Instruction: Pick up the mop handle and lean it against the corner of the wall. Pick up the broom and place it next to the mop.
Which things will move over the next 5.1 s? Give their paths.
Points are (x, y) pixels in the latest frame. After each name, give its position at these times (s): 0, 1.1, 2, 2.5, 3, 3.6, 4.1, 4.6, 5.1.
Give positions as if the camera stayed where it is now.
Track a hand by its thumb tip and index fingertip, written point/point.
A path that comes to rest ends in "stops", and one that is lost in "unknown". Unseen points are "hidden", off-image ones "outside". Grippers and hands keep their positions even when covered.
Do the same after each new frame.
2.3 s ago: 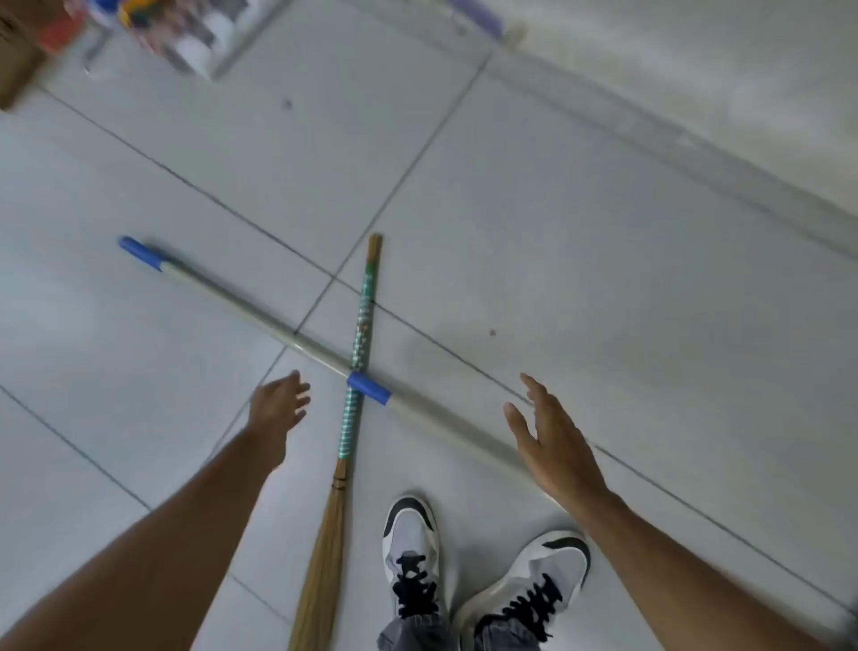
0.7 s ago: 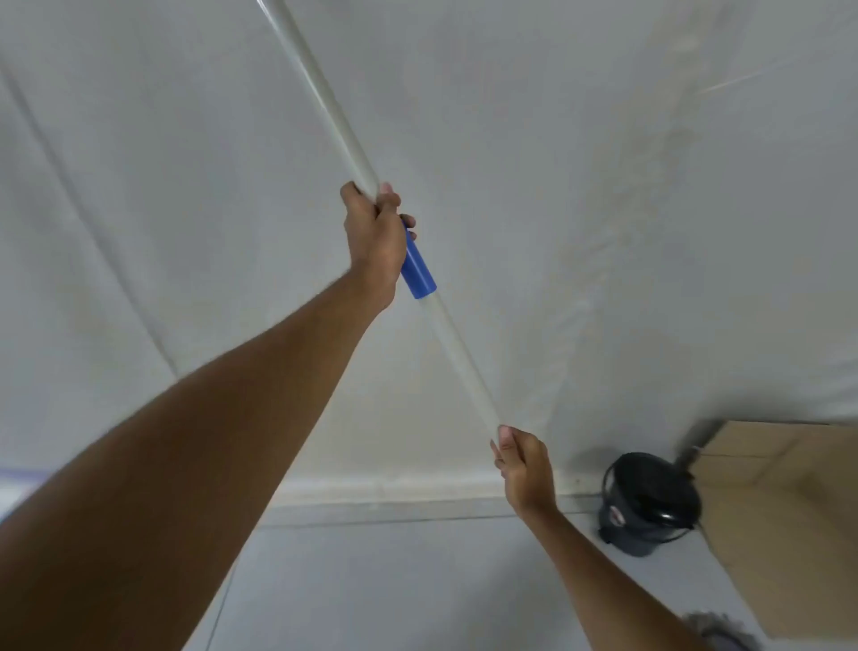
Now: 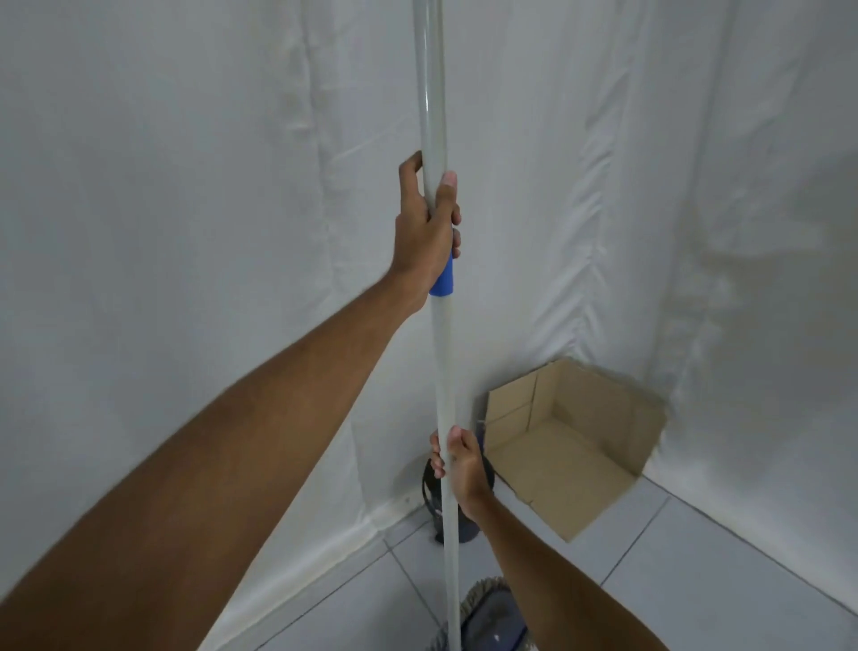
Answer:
flat mop with white and blue handle: (442, 293) (603, 258) (573, 278) (567, 281) (568, 272) stops
left hand: (454, 179)/(444, 166) (623, 198)/(618, 191) (582, 235)/(579, 233) (572, 250)/(568, 245) (568, 246)/(559, 243) (550, 268)/(534, 264) (553, 394)/(525, 396) outside unknown
right hand: (453, 429)/(439, 445) (591, 330)/(579, 340) (572, 317)/(567, 324) (570, 316)/(563, 316) (566, 290)/(561, 288) (551, 272)/(547, 259) (538, 375)/(508, 349) outside outside

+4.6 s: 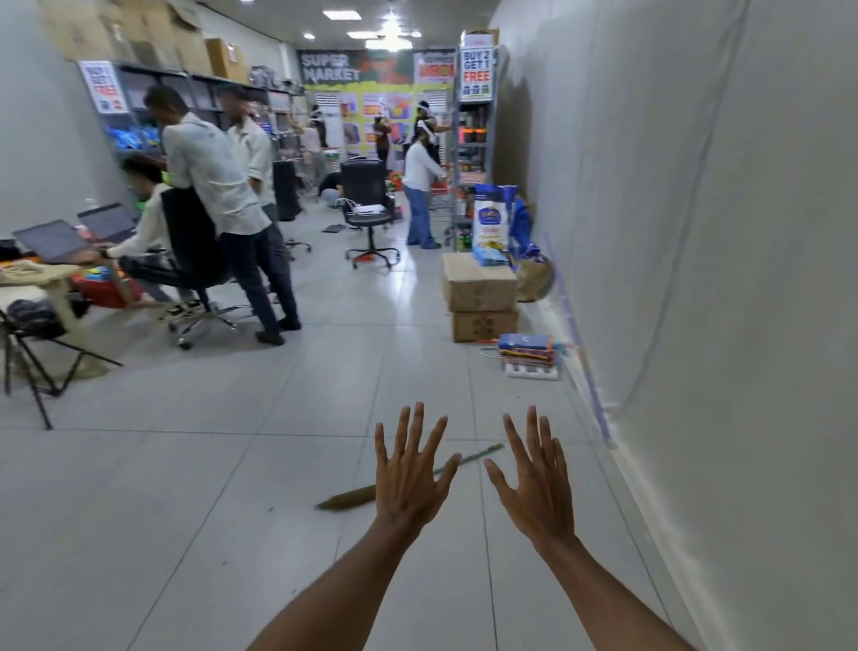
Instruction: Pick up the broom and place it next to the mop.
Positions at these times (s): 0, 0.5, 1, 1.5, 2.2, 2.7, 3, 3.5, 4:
grass broom with green striped handle: (371, 493) (371, 493) (371, 493) (371, 493) (424, 484) (426, 385) (448, 307) (544, 309) (713, 587)
left hand: (453, 452)/(438, 413) (408, 351)/(394, 332) (394, 359)/(385, 352) (400, 451)/(393, 450) (420, 469)/(420, 468) (419, 368)/(421, 369) (442, 297)/(444, 298) (527, 302)/(533, 304) (671, 537)/(688, 551)
right hand: (486, 457)/(509, 411) (443, 349)/(452, 321) (424, 351)/(430, 335) (435, 442)/(434, 432) (450, 461)/(444, 459) (451, 373)/(452, 372) (477, 308)/(477, 307) (570, 344)/(571, 338) outside

